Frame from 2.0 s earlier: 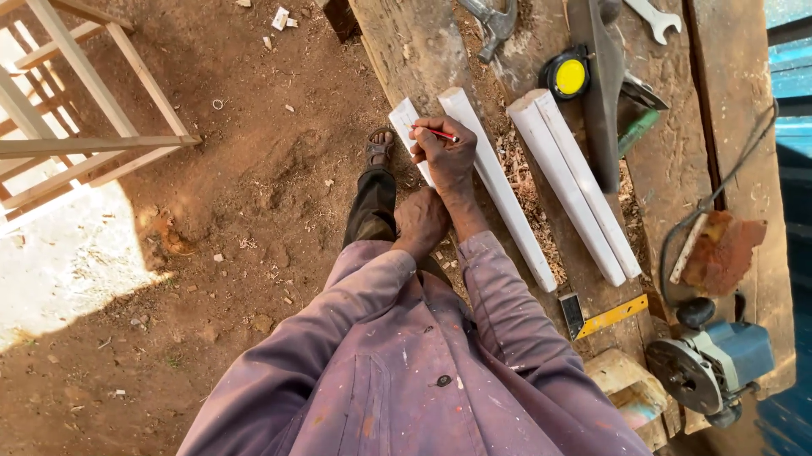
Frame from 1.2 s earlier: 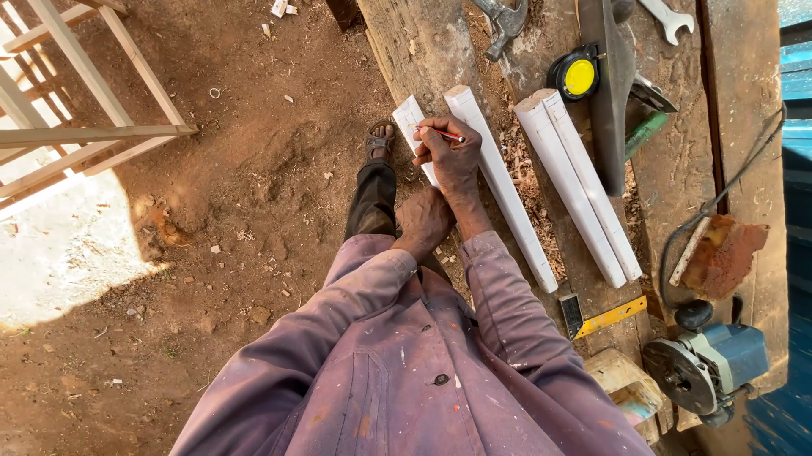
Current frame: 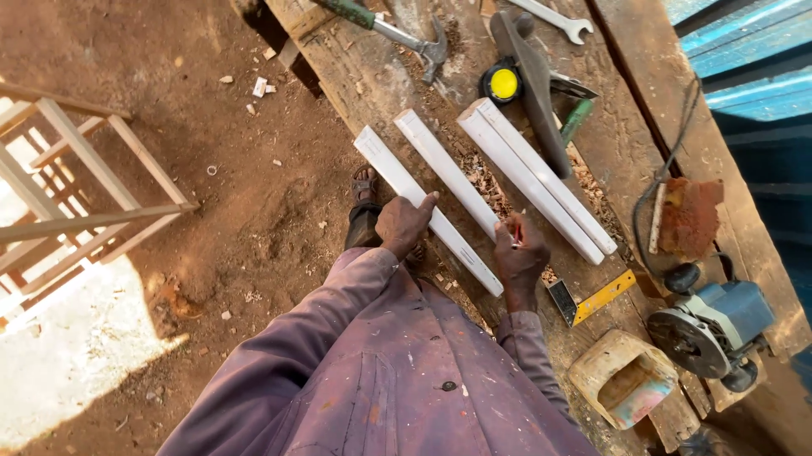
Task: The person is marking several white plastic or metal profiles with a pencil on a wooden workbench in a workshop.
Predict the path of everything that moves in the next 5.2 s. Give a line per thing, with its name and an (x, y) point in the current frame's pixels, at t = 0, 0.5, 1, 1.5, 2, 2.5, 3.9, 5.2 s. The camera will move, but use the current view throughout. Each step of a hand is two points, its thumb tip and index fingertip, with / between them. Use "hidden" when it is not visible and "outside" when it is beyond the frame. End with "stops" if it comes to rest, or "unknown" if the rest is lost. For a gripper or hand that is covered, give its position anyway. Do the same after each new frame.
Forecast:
red pencil: (515, 238) (506, 235) (449, 166) (405, 126) (402, 127) (391, 117) (573, 267) (546, 294)
white profile bar: (431, 214) (436, 219) (425, 206) (420, 199) (418, 197) (416, 195) (448, 221) (448, 221)
white profile bar: (462, 187) (462, 187) (462, 187) (462, 187) (462, 187) (462, 187) (475, 202) (494, 179)
left hand: (434, 190)/(420, 227) (447, 199)/(418, 228) (431, 198)/(424, 229) (435, 195)/(423, 226) (438, 193)/(422, 221) (435, 193)/(417, 217) (461, 195)/(465, 190) (495, 181)/(498, 205)
right hand: (497, 225)/(507, 218) (481, 229)/(500, 213) (431, 166)/(427, 170) (395, 133)/(400, 130) (393, 137)/(400, 133) (382, 126)/(388, 122) (559, 262)/(570, 263) (532, 297)/(543, 294)

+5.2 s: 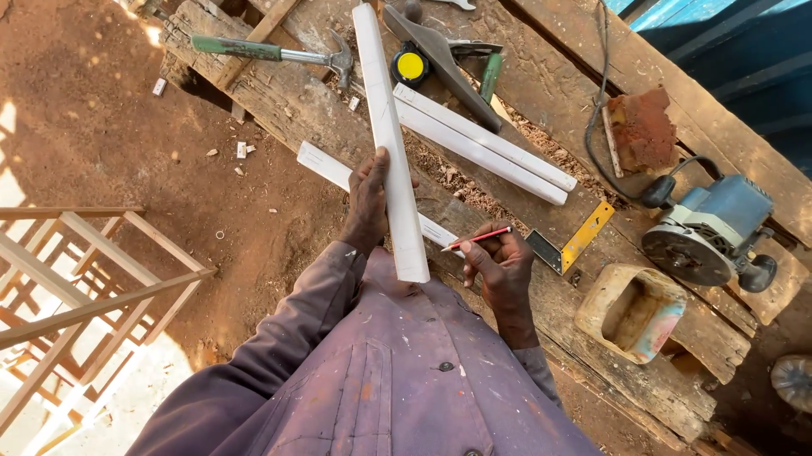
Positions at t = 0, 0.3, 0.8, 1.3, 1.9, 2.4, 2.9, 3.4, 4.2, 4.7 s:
red pencil: (478, 237) (480, 250) (480, 261) (481, 271) (480, 270) (536, 161) (563, 128) (580, 138) (612, 122) (564, 209)
white profile bar: (390, 146) (406, 153) (417, 156) (412, 160) (410, 162) (459, 164) (481, 172) (491, 177) (497, 190) (475, 180)
left hand: (385, 145)/(403, 167) (401, 152)/(418, 168) (417, 159)/(425, 172) (413, 162)/(421, 174) (412, 163)/(420, 175) (458, 192)/(461, 200) (472, 209)/(477, 206) (479, 218)/(483, 213) (486, 231)/(491, 228) (481, 218)/(472, 203)
right hand: (465, 243)/(477, 238) (467, 254)/(478, 250) (463, 265)/(474, 259) (465, 275)/(476, 270) (463, 274)/(474, 268) (512, 160)/(525, 157) (542, 123)/(557, 122) (558, 132)/(576, 132) (588, 116)/(603, 115) (545, 207)/(556, 207)

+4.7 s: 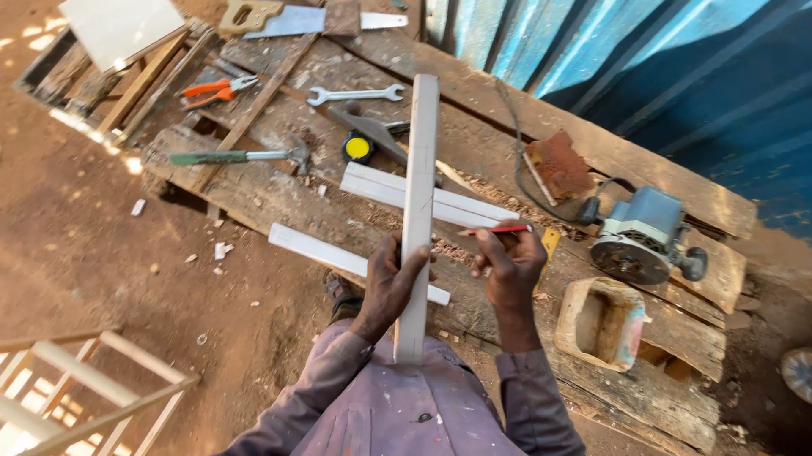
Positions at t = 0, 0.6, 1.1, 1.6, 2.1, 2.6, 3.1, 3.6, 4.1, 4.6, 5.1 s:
red pencil: (497, 229) (519, 285) (513, 293) (506, 291) (501, 287) (498, 284) (495, 282) (495, 278) (498, 279) (504, 284) (498, 278)
white profile bar: (417, 218) (354, 231) (353, 242) (356, 244) (358, 245) stops
left hand: (428, 248)/(422, 239) (345, 244)/(349, 224) (346, 247)/(351, 235) (347, 250)/(355, 239) (348, 252)/(359, 240) (345, 249)/(359, 244) (343, 257)/(346, 281) (338, 249)/(339, 272) (337, 252)/(333, 275) (332, 252)/(326, 270) (338, 253)/(341, 269)
right hand: (480, 230)/(491, 229) (505, 283)/(518, 283) (499, 292)/(510, 293) (491, 288)/(504, 288) (487, 283)/(499, 283) (482, 282)/(495, 282) (482, 282)/(493, 281) (481, 277)/(493, 276) (483, 278)/(496, 277) (487, 282)/(501, 281) (482, 277)/(496, 275)

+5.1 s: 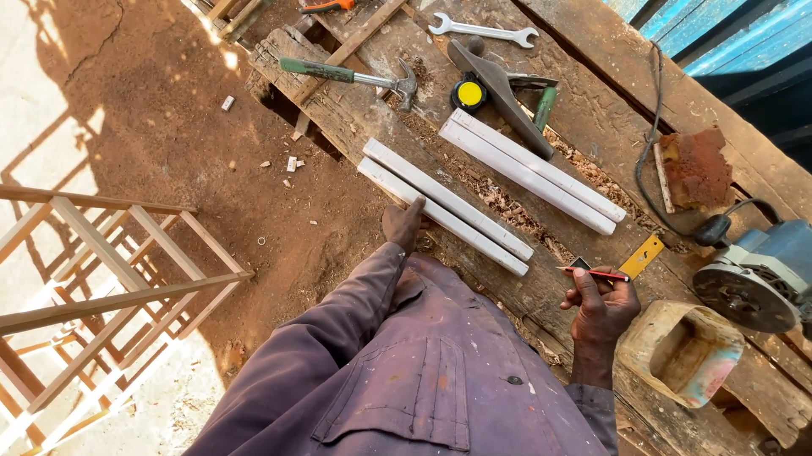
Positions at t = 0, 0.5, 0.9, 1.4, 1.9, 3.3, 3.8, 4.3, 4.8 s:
red pencil: (594, 274) (598, 276) (585, 263) (524, 210) (568, 215) (572, 222) (579, 215) (575, 207) (580, 199)
white profile bar: (441, 217) (445, 216) (401, 185) (396, 174) (400, 177) (398, 177) (398, 179) (415, 171) (449, 203)
white profile bar: (448, 200) (448, 199) (407, 170) (402, 161) (406, 159) (404, 160) (404, 162) (418, 162) (463, 192)
left hand: (423, 199)/(419, 215) (439, 174)/(399, 195) (399, 146)/(378, 161) (392, 131)/(355, 149) (402, 150)/(367, 173) (413, 156)/(381, 177) (411, 139)/(376, 163) (413, 153)/(396, 165) (440, 199)/(448, 167)
right hand: (577, 267)/(592, 269) (580, 268)/(594, 270) (568, 256)/(583, 261) (511, 207)/(523, 210) (555, 212)/(564, 215) (561, 220)/(570, 222) (567, 215)/(576, 217) (562, 206)/(571, 207) (567, 199)/(575, 201)

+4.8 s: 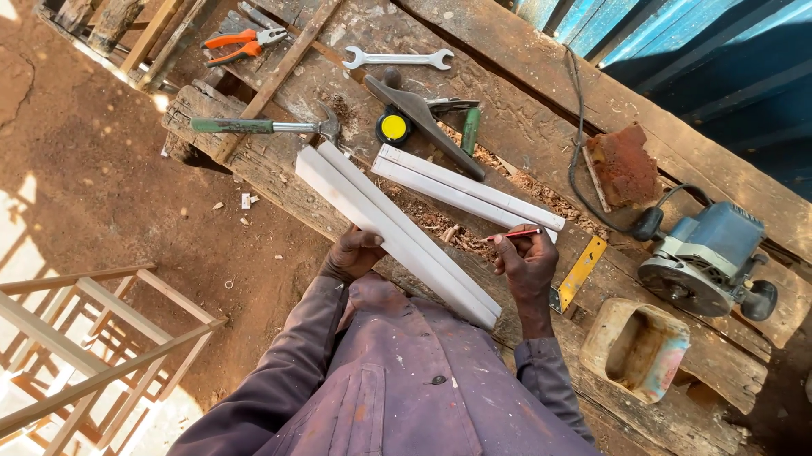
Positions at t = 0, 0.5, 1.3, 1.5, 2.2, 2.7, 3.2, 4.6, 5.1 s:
red pencil: (510, 234) (513, 237) (513, 239) (514, 239) (512, 245) (520, 263) (502, 250) hidden hidden
white profile bar: (393, 243) (416, 246) (412, 244) (411, 243) (405, 251) (388, 252) (392, 247) (559, 230) (581, 240)
white profile bar: (406, 228) (426, 234) (420, 232) (420, 232) (412, 239) (395, 243) (399, 239) (536, 227) (557, 236)
left hand: (382, 243)/(386, 208) (409, 246)/(412, 218) (407, 243)/(408, 219) (407, 245)/(409, 220) (398, 248)/(401, 228) (379, 255)/(385, 240) (386, 251)/(387, 234) (415, 233)/(416, 242) (423, 187)/(418, 209)
right hand: (498, 237)/(506, 236) (500, 238)/(508, 238) (499, 240)/(508, 240) (500, 240)/(510, 239) (499, 247)/(508, 245) (507, 264)/(517, 262) (503, 248)/(492, 249) (557, 242)/(526, 224) (578, 248)/(547, 232)

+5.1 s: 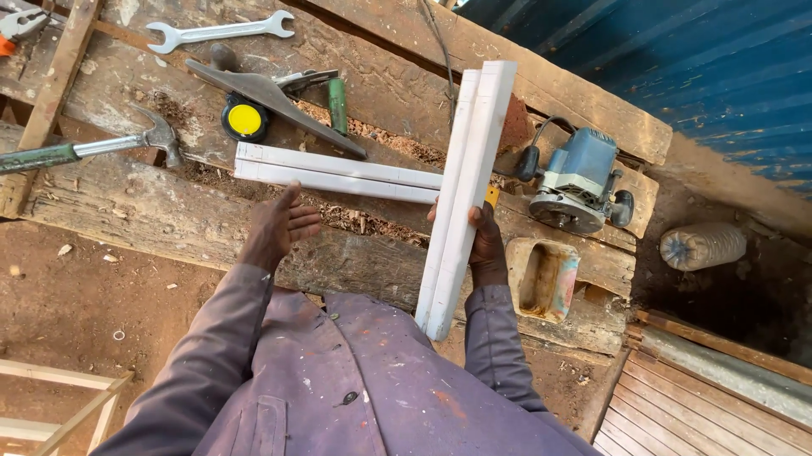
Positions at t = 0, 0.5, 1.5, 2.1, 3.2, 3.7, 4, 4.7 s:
white profile bar: (471, 199) (455, 206) (482, 213) (471, 204) (436, 213) (430, 208) (430, 210) (406, 207)
white profile bar: (448, 200) (473, 206) (498, 216) hidden (452, 204) (446, 201) (444, 201) (420, 200)
pair of white profile bars: (345, 176) (347, 170) (336, 178) (201, 228) (200, 238) (228, 227) (243, 222) (242, 220)
left hand: (297, 180)/(303, 202) (298, 142)/(291, 179) (288, 160)/(267, 181) (135, 195)/(157, 164) (150, 199)/(166, 177) (227, 191)/(214, 183) (245, 186)/(231, 189) (260, 180)/(235, 183)
right hand: (469, 209)/(438, 197) (439, 219)/(472, 219) (460, 215)/(478, 223) (448, 224)/(470, 221) (420, 234)/(441, 224) (416, 232)/(438, 222) (415, 231)/(436, 224) (392, 230)/(415, 219)

